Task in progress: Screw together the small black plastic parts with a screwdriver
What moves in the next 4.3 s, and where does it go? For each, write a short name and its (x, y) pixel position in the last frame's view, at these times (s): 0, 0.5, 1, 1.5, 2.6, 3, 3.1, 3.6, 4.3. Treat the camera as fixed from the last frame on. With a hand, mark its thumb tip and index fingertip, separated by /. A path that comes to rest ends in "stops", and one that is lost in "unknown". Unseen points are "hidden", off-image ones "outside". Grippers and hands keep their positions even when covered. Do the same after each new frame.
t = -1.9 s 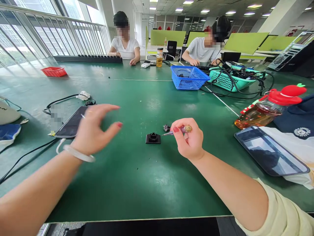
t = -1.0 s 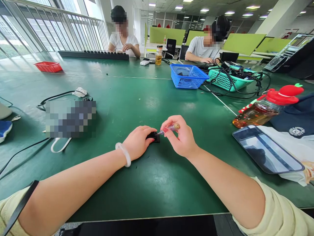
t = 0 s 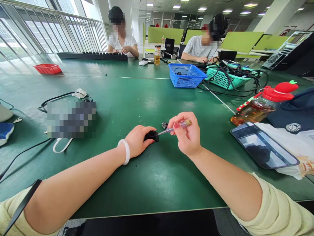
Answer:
small screwdriver with clear handle: (175, 128) (166, 128) (166, 125) (173, 121) (166, 125) (179, 121) (182, 114) (172, 119) (175, 120)
square black plastic base: (153, 136) (153, 136) (152, 135) (152, 135) (153, 135) (151, 134) (152, 134) (152, 134) (134, 121)
small black and silver part: (164, 125) (164, 125) (164, 125) (164, 125) (164, 125) (164, 125) (164, 125) (159, 130) (137, 118)
left hand: (152, 139)/(156, 131) (151, 138)/(155, 130) (150, 139)/(155, 129) (151, 138)/(155, 128) (151, 138)/(156, 129) (145, 130)/(151, 123) (140, 128)/(147, 122) (148, 134)/(151, 124) (135, 123)/(137, 117)
right hand: (175, 123)/(176, 122) (165, 127)/(166, 121) (166, 123)/(166, 115) (175, 118)/(177, 110) (164, 125)/(162, 120) (180, 119)/(183, 114) (185, 114)/(187, 110) (173, 116)/(174, 114) (177, 116)/(178, 113)

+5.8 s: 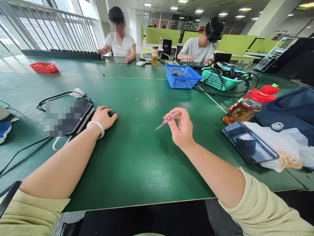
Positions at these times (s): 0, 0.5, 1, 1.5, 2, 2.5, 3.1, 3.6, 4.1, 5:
square black plastic base: (105, 114) (103, 116) (101, 119) (100, 119) (100, 119) (101, 117) stops
left hand: (117, 114)/(112, 111) (107, 114)/(105, 109) (98, 106)/(97, 104) (94, 111)/(100, 108) (93, 115)/(101, 111) (99, 113)/(101, 112) (105, 125)/(98, 129) (100, 124)/(94, 126) unknown

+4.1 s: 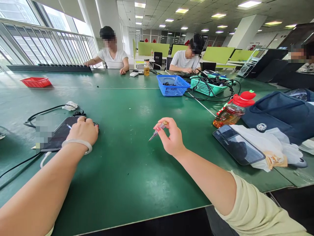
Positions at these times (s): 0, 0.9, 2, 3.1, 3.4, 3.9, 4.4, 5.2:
square black plastic base: (96, 127) (96, 127) hidden (96, 126) (97, 128) (98, 126) (113, 131) (144, 141)

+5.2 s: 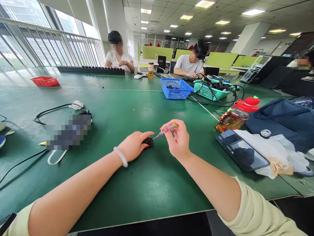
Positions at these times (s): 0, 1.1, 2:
small screwdriver with clear handle: (165, 131) (164, 138) (169, 145)
right hand: (166, 129)/(167, 126) (161, 134)/(159, 131) (168, 140)/(169, 144)

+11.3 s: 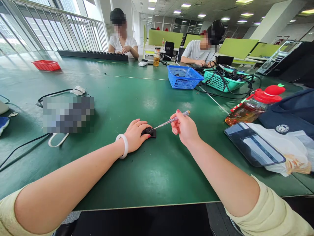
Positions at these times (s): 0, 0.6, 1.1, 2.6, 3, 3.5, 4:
right hand: (175, 106)/(172, 119) (174, 106)/(169, 119) (173, 108)/(169, 120) (169, 111)/(169, 116) (170, 115)/(169, 116) (175, 111)/(177, 114) (177, 107)/(178, 113)

